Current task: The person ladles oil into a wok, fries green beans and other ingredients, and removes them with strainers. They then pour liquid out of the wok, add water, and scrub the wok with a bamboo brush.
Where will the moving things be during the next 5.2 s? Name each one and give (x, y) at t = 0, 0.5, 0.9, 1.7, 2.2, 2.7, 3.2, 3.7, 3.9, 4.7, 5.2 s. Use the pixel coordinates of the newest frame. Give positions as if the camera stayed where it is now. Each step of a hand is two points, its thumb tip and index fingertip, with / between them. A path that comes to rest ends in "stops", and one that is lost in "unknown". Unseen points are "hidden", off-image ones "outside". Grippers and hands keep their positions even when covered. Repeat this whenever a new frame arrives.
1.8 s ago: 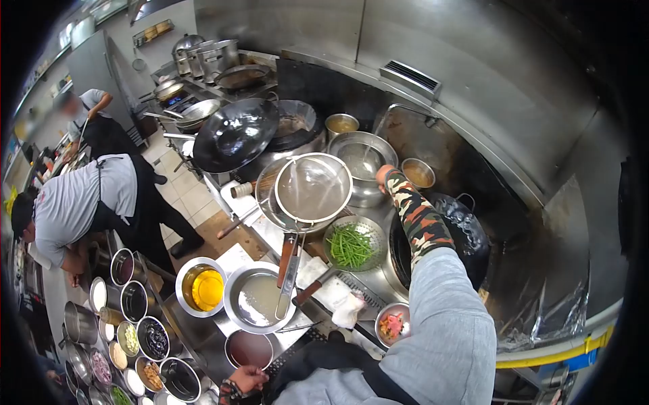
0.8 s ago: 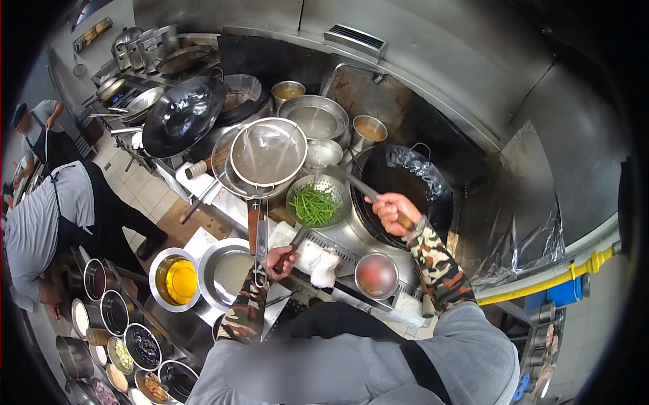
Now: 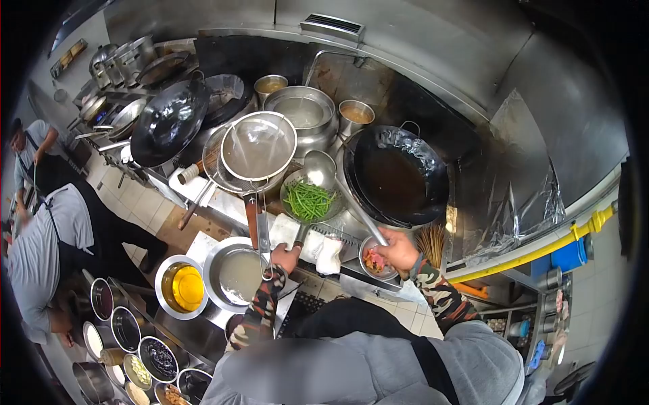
long steel ladle: (343, 190) (403, 209) (479, 255) (474, 230) (435, 133) (434, 113) (413, 82) (363, 75) (348, 80) (330, 87) (323, 89)
black two-handled wok: (398, 176) (398, 176) (398, 176) (402, 175) (400, 175) (409, 170) (377, 150) (346, 152) (341, 155) stops
white cloth: (329, 256) (333, 247) (367, 230) (397, 223) (392, 226) (415, 221) (391, 221) (365, 241) (358, 248) (357, 259) (353, 268)
left hand: (296, 247)/(290, 247) (339, 259)/(319, 245) (363, 225)/(366, 221) (402, 222)/(403, 225) (395, 226)/(396, 227) (415, 212)/(419, 213) (387, 203)/(396, 206) (359, 217)/(370, 219) (354, 223)/(364, 224) (353, 231)/(366, 232) (351, 236)/(366, 240)
right hand: (378, 245)/(373, 235) (450, 266)/(435, 258) (496, 315)/(489, 301) (470, 285)/(478, 270) (456, 161)/(455, 158) (468, 137)/(468, 134) (463, 108)/(455, 95) (426, 92)/(421, 83) (416, 90)/(408, 80) (404, 91)/(390, 84) (396, 82)/(382, 74)

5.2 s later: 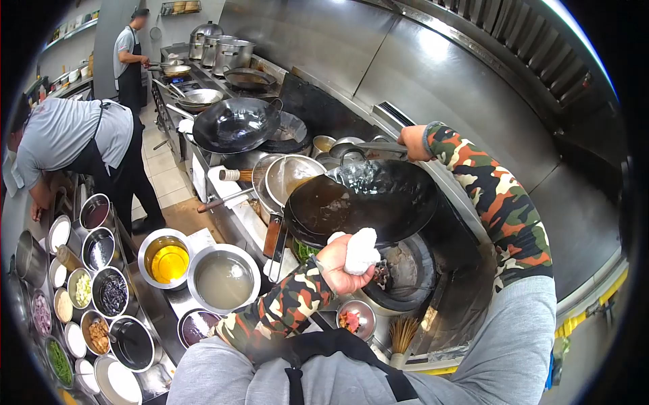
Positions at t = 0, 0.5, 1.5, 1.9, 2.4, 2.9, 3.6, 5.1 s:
long steel ladle: (373, 146) (360, 139) (390, 101) (441, 196) (388, 187) (353, 192) (415, 255) (320, 246)
black two-handled wok: (360, 205) (356, 192) (374, 176) (393, 237) (396, 257) stops
white cloth: (359, 250) (347, 239) (341, 263) (357, 287) (371, 290) (374, 291) (323, 356) (324, 292)
left hand: (362, 234)/(371, 239) (345, 222)/(356, 226) (347, 249)/(364, 256) (363, 281)/(364, 284) (378, 291)/(374, 293) (378, 292)/(378, 293) (321, 344)/(326, 346) (325, 283)/(321, 273)
right hand: (417, 155)/(410, 150) (394, 146)/(390, 138) (436, 126)/(430, 114) (472, 227)/(469, 215) (399, 204)/(401, 208) (368, 192)/(364, 195) (437, 272)/(430, 274) (340, 274)/(335, 272)

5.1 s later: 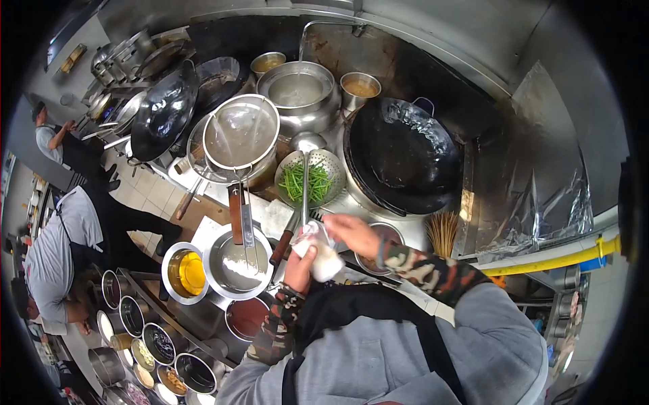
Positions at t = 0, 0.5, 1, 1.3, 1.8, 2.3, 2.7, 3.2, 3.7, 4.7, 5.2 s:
black two-handled wok: (404, 156) (404, 156) (404, 156) (404, 156) (402, 157) (403, 156) (404, 157) (401, 156) (399, 161) (440, 169) (467, 185)
white cloth: (318, 253) (408, 258) (384, 241) (379, 221) (385, 208) (386, 209) (384, 210) (379, 211) (359, 193) (426, 198) (468, 222)
bamboo wok brush: (443, 235) (443, 235) (446, 242) (457, 247) (403, 149) (414, 136) (432, 151) (415, 134) (471, 193) (468, 192) (460, 200)
left hand: (313, 246)/(308, 229) (375, 236)/(394, 233) (382, 223)/(393, 227) (381, 204)/(389, 211) (390, 202)/(393, 204) (391, 204)/(391, 209) (390, 206)/(391, 206) (384, 200)/(387, 203) (369, 199)/(365, 194) (433, 214)/(422, 192) (467, 238)/(462, 211)
right hand: (327, 225)/(325, 219) (425, 250)/(416, 241) (440, 273)/(456, 263) (454, 275)/(456, 267) (423, 168)/(421, 158) (424, 155)/(423, 150) (433, 158)/(430, 156) (417, 154)/(415, 141) (488, 226)/(489, 206) (478, 219)/(480, 210) (456, 224)/(467, 217)

